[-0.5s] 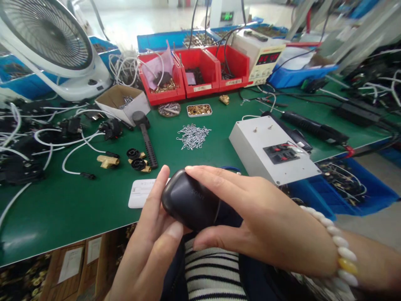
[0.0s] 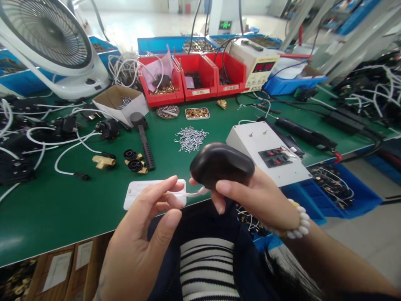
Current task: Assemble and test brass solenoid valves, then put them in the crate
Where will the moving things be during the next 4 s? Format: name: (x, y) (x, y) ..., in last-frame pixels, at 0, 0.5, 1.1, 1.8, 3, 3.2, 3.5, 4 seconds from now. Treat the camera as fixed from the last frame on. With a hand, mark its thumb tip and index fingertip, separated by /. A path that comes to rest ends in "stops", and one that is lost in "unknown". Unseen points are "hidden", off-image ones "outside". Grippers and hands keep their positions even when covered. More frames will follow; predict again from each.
black earbud charging case: (221, 166) (210, 171) (198, 220) (164, 164) (122, 195) (113, 194) (111, 193) (108, 194)
left hand: (174, 203)/(173, 180) (174, 200)/(175, 180) (172, 200)/(177, 181) (148, 183)/(144, 165) (120, 188)/(121, 195) (113, 187)/(112, 193) (115, 187)/(105, 189) (109, 204)/(105, 194)
right hand: (211, 183)/(202, 176) (203, 187)/(195, 178) (198, 211)/(180, 201) (158, 182)/(161, 162) (169, 196)/(169, 191) (168, 216)/(162, 180) (170, 212)/(163, 176) (172, 211)/(165, 179)

